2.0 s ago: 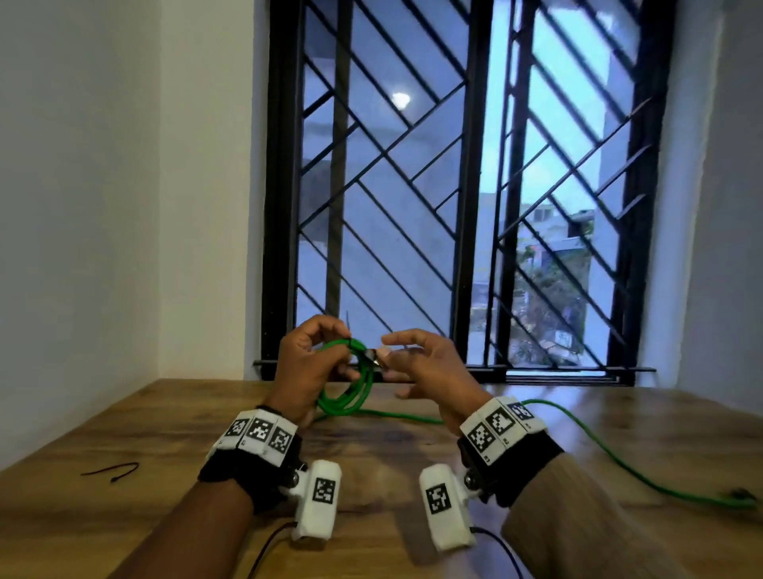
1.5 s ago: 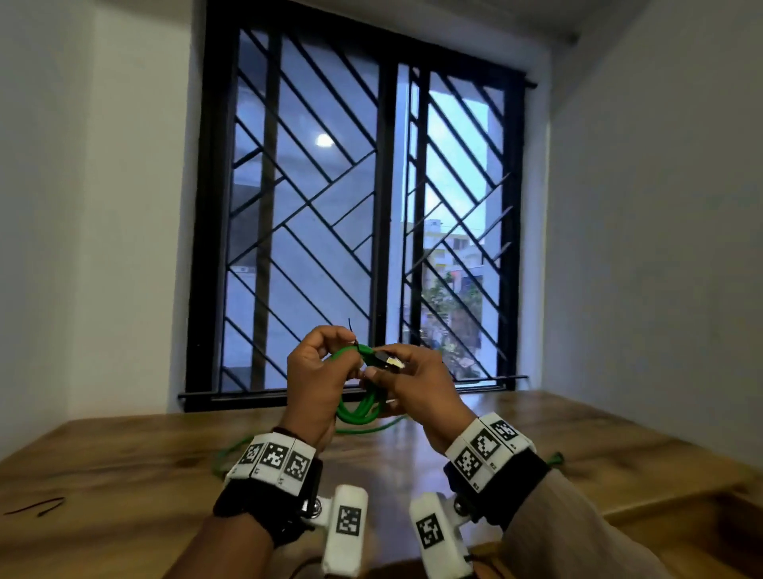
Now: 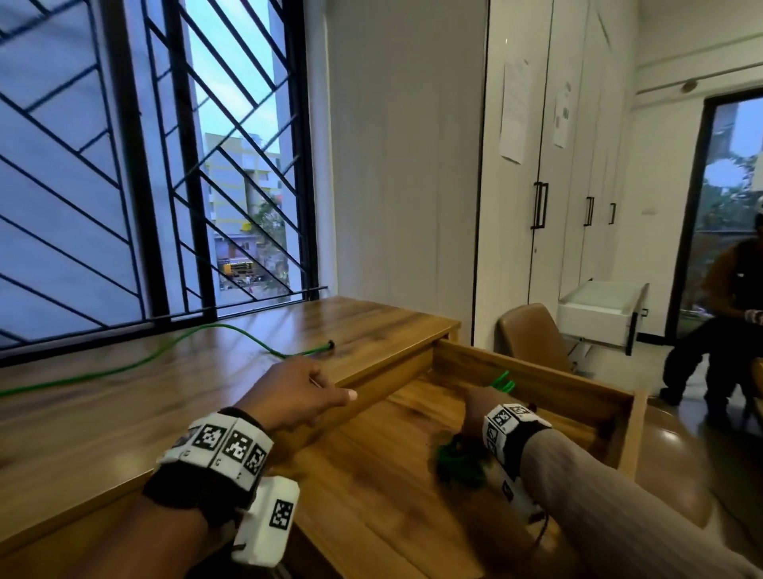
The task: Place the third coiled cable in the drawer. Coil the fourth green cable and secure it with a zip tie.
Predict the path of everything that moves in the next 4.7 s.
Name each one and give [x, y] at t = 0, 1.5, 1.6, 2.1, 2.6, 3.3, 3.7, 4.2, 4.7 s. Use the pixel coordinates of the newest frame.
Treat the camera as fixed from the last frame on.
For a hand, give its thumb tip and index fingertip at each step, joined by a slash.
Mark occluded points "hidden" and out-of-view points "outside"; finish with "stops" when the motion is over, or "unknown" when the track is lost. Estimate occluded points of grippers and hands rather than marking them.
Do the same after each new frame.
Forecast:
green cable: [137, 364] [148, 357] [158, 348] [90, 376] [195, 339] [178, 342] outside outside outside
left hand: [358, 391]/[334, 398] outside outside outside outside outside outside outside outside
right hand: [462, 425]/[469, 418] outside outside outside outside outside outside outside outside

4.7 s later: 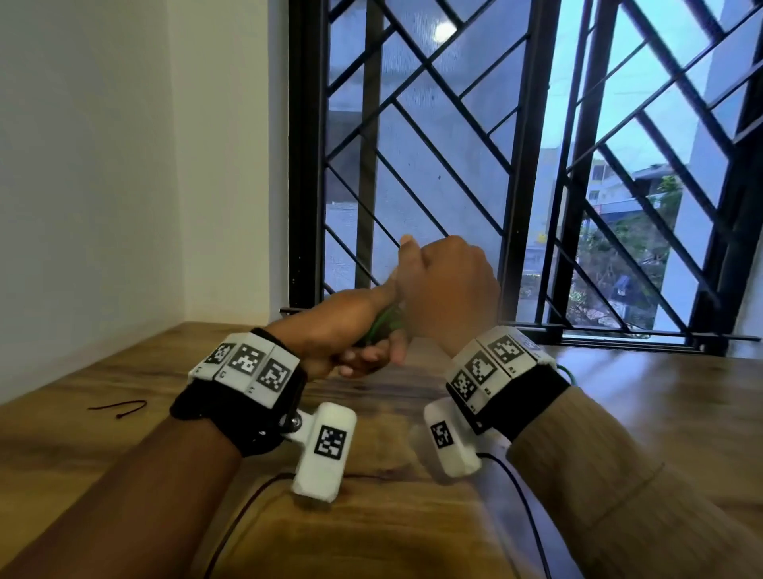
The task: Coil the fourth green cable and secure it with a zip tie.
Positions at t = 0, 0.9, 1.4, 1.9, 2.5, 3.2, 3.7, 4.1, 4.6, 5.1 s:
green cable: [381, 325] [361, 287] [377, 313] [339, 253] [362, 285] [392, 327] [397, 314] [401, 304] hidden hidden
left hand: [401, 262]/[399, 352] [359, 236]/[361, 298] [361, 217]/[345, 306] [309, 201]/[345, 214] [376, 250]/[379, 320] [406, 254]/[406, 353] [434, 288]/[401, 360] [439, 297]/[395, 348] [406, 256]/[383, 315] [377, 237]/[366, 295]
right hand: [407, 233]/[426, 292] [374, 238]/[395, 288] [400, 222]/[420, 287] [359, 274]/[389, 316] [371, 236]/[386, 290] [409, 226]/[420, 273] [412, 221]/[423, 271] [404, 230]/[399, 272] [382, 233]/[372, 286] [380, 228]/[367, 291]

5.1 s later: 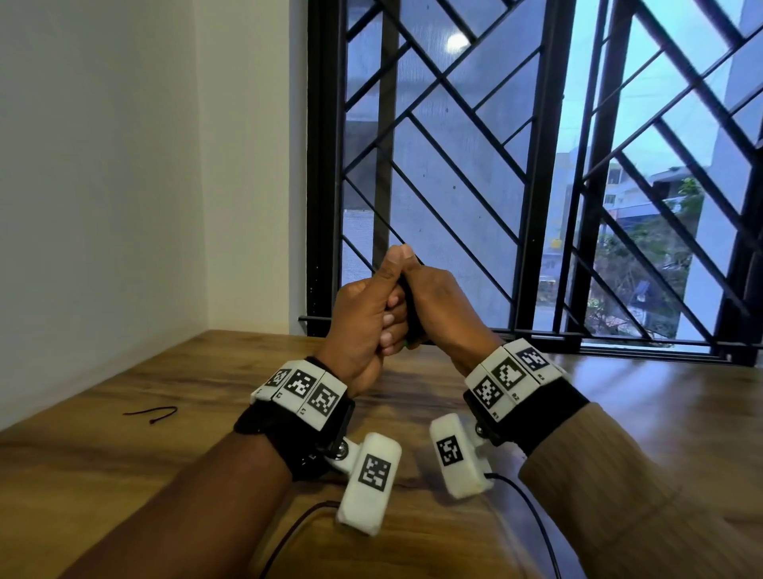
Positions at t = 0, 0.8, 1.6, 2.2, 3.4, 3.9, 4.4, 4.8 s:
green cable: hidden [377, 290] [398, 357] [398, 355] [323, 253] [324, 249] [325, 246] [366, 294]
black zip tie: [159, 411] [159, 411] [159, 411] [159, 411] [159, 411] [240, 365] [326, 317] [400, 276]
left hand: [400, 251]/[389, 306] [400, 259]/[409, 317] [385, 251]/[411, 316] [383, 253]/[393, 320] [292, 226]/[297, 256] unknown
right hand: [402, 241]/[388, 302] [402, 258]/[403, 314] [392, 262]/[410, 323] [385, 262]/[407, 326] [323, 335]/[323, 345] unknown

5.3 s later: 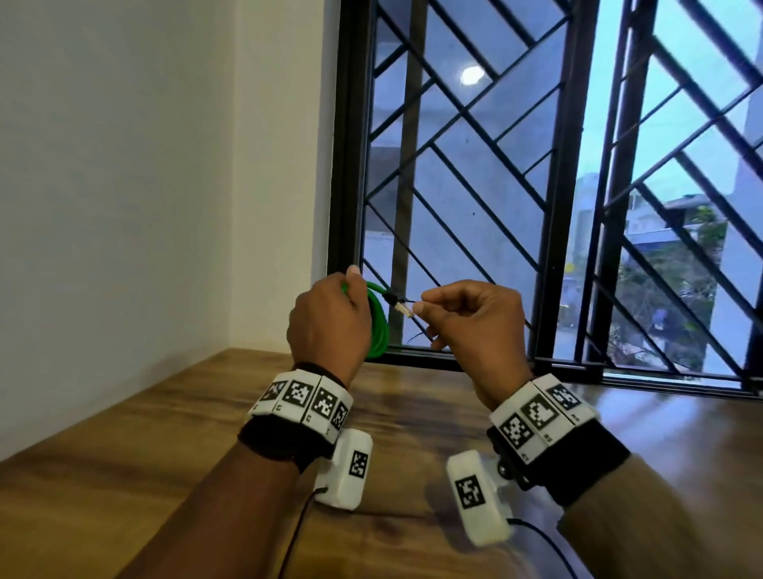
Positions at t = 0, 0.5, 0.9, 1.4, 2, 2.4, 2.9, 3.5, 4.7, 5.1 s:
green cable: [374, 319] [413, 309] [416, 307] [412, 308] [407, 330] [399, 327] [402, 339] [405, 340] [408, 342] [410, 345]
black zip tie: [416, 312] hidden hidden hidden hidden hidden [411, 294] [413, 300] [417, 306] [419, 307]
left hand: [351, 263]/[352, 308] [403, 276]/[390, 306] [404, 273]/[400, 302] [397, 273]/[392, 307] [399, 283]/[397, 320] [386, 277]/[389, 313] [382, 280]/[386, 322] [395, 285]/[397, 328] [404, 286]/[402, 327] [410, 290]/[412, 323]
right hand: [419, 304]/[426, 301] [400, 345]/[403, 347] [401, 333]/[417, 336] [397, 334]/[407, 324] [407, 327]/[430, 317] [401, 319]/[409, 304] [401, 317]/[409, 281] [413, 322]/[410, 317] [425, 299]/[428, 293] [419, 303]/[421, 297]

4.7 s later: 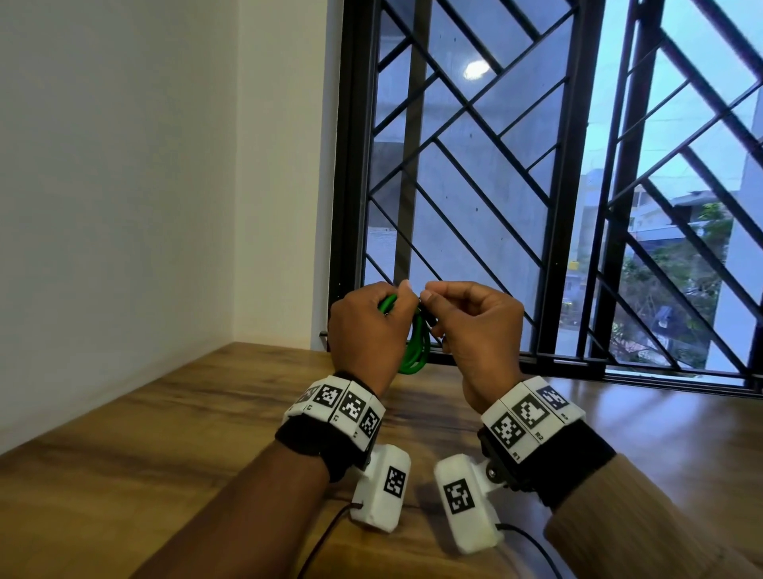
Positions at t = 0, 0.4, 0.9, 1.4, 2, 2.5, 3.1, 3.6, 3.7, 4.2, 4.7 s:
green cable: [410, 335] [412, 339] [413, 344] [414, 345] [415, 348] [415, 352] [416, 354] [411, 349] stops
left hand: [407, 280]/[405, 320] [413, 284]/[414, 317] [418, 292]/[424, 317] [417, 294]/[425, 313] [418, 298]/[425, 319] [421, 302]/[422, 332] [421, 303]/[426, 326] [418, 302]/[423, 318] stops
right hand: [428, 293]/[431, 287] [422, 297]/[424, 291] [427, 301]/[426, 295] [426, 298]/[427, 295] [428, 304]/[426, 300] [432, 309]/[428, 305] [433, 312]/[429, 305] [428, 305]/[425, 298] [428, 305]/[425, 298] [431, 307]/[427, 302] [427, 305]/[433, 298]

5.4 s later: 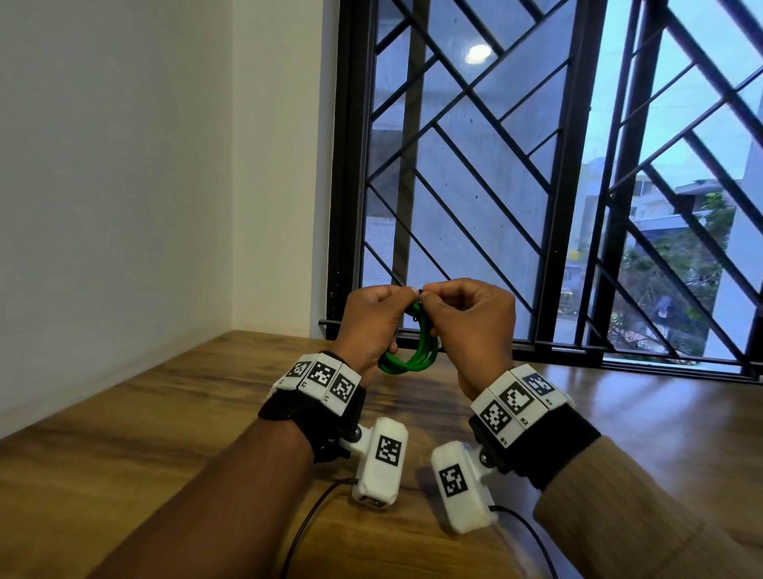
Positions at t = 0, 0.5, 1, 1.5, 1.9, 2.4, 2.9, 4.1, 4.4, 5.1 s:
black zip tie: [420, 294] [417, 297] [417, 299] [418, 298] [415, 296] [414, 300] [412, 299] [414, 305] stops
left hand: [412, 287]/[418, 306] [412, 288]/[418, 305] [413, 290]/[417, 307] [414, 291]/[420, 305] [411, 291]/[418, 301] [409, 294]/[415, 306] [404, 292]/[409, 301] [406, 296]/[413, 306] [405, 298]/[411, 310] [405, 302]/[410, 315]
right hand: [424, 293]/[427, 292] [422, 294]/[423, 292] [422, 294]/[423, 291] [424, 295]/[425, 291] [420, 294]/[423, 292] [420, 300]/[418, 294] [417, 300]/[420, 294] [420, 302]/[418, 299] [419, 304]/[419, 301] [419, 309]/[417, 305]

